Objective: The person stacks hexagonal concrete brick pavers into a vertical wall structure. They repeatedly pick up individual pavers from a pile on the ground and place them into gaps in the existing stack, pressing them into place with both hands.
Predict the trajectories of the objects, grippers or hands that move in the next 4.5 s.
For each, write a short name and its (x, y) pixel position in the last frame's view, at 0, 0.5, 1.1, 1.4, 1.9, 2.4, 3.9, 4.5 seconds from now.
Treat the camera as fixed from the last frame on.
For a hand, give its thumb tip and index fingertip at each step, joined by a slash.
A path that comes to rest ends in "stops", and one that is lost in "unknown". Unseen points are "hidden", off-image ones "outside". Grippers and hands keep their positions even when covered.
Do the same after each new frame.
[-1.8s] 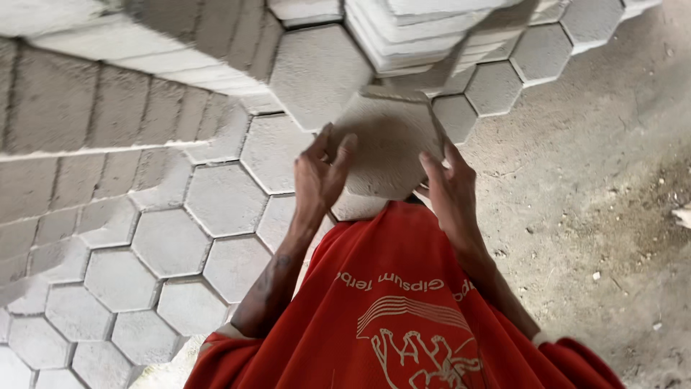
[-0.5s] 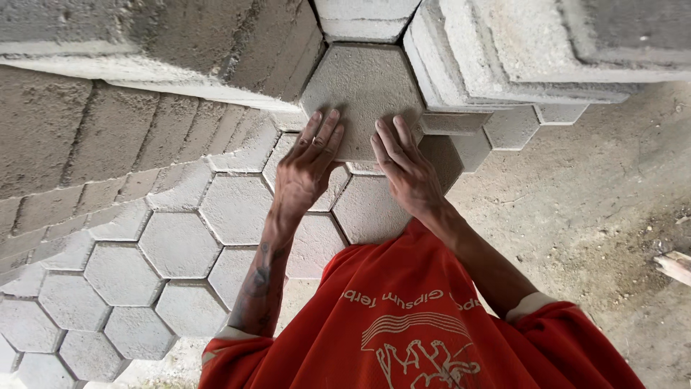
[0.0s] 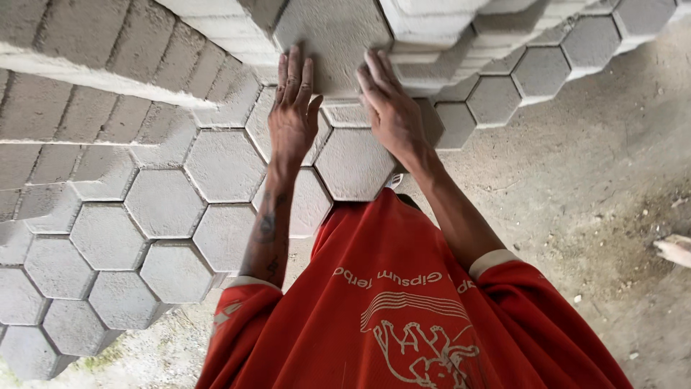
hexagonal concrete paver: (425, 122) (425, 122) (411, 130) (422, 145) (424, 146) (467, 167) (343, 41) (333, 28)
left hand: (321, 97)/(308, 62) (395, 205)/(394, 186) (419, 181)/(414, 178) (416, 168)/(400, 169) (416, 167)/(401, 171) (451, 175)/(427, 177) (344, 110)/(303, 69) (333, 96)/(286, 61)
right hand: (365, 95)/(360, 67) (427, 170)/(432, 160) (432, 116)/(438, 113) (449, 147)/(458, 146) (434, 125)/(431, 112) (488, 141)/(492, 132) (364, 106)/(400, 61) (367, 91)/(391, 41)

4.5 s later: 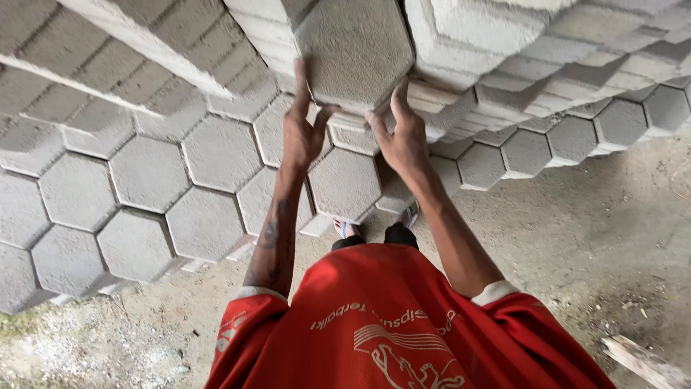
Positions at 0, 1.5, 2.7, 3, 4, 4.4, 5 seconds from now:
hexagonal concrete paver: (393, 188) (393, 188) (417, 192) (434, 213) (370, 89) (357, 27) (362, 34)
left hand: (339, 108)/(305, 65) (395, 222)/(389, 221) (402, 208)/(388, 203) (412, 228)/(392, 218) (357, 158)/(303, 97) (344, 96)/(312, 42) (343, 101)/(301, 58)
right hand: (370, 115)/(401, 78) (407, 190)/(423, 180) (428, 190)/(437, 182) (459, 212)/(466, 201) (371, 168)/(424, 121) (365, 100)/(410, 56) (396, 119)/(420, 77)

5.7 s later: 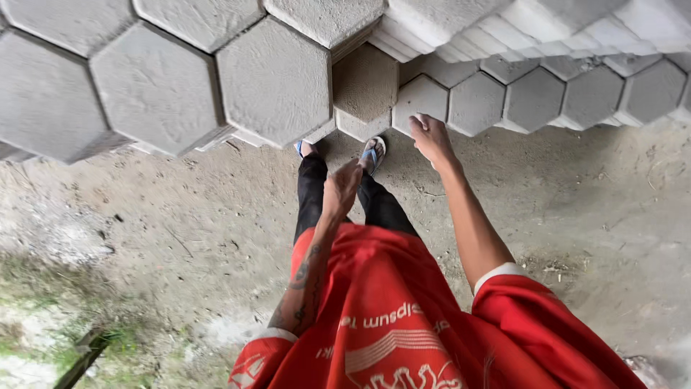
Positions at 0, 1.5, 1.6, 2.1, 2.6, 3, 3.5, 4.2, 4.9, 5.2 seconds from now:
hexagonal concrete paver: (366, 83) (370, 137) (374, 157) (344, 197) hidden hidden hidden hidden hidden hidden
left hand: (358, 163)/(357, 153) (359, 153)/(342, 142) (363, 172)/(344, 158) (291, 198)/(257, 147) unknown
right hand: (411, 114)/(418, 122) (394, 127)/(402, 125) (397, 148)/(407, 146) (422, 200)/(450, 143) unknown

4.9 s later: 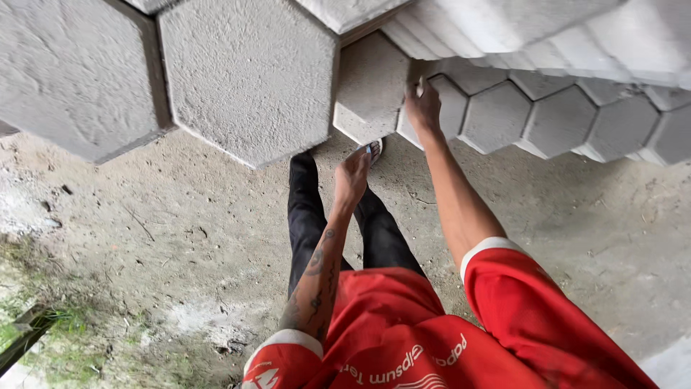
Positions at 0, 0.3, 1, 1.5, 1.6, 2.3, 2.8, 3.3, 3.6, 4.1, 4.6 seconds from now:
hexagonal concrete paver: (373, 76) (378, 69) (364, 109) (372, 194) (377, 219) hidden hidden hidden hidden hidden hidden
left hand: (368, 156)/(369, 149) (356, 136)/(359, 132) (348, 135)/(328, 122) (352, 216)/(332, 196) (346, 253)/(331, 223) unknown
right hand: (408, 84)/(418, 79) (404, 78)/(416, 70) (385, 95)/(393, 79) (406, 198)/(419, 182) (419, 237)/(431, 211) unknown

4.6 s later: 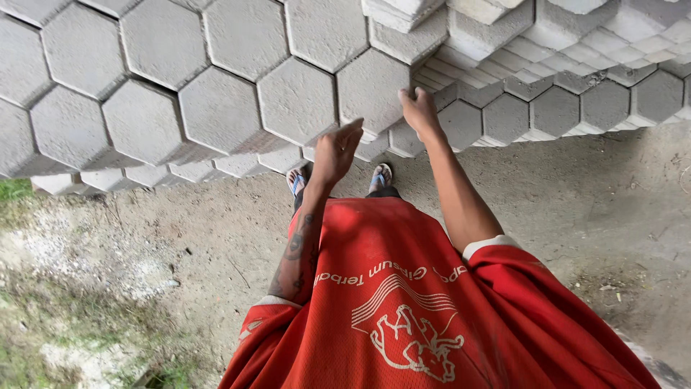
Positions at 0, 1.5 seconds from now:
hexagonal concrete paver: (374, 90) (362, 103)
left hand: (359, 133)/(363, 120) (361, 77)/(354, 56)
right hand: (396, 90)/(410, 90) (365, 125)/(377, 119)

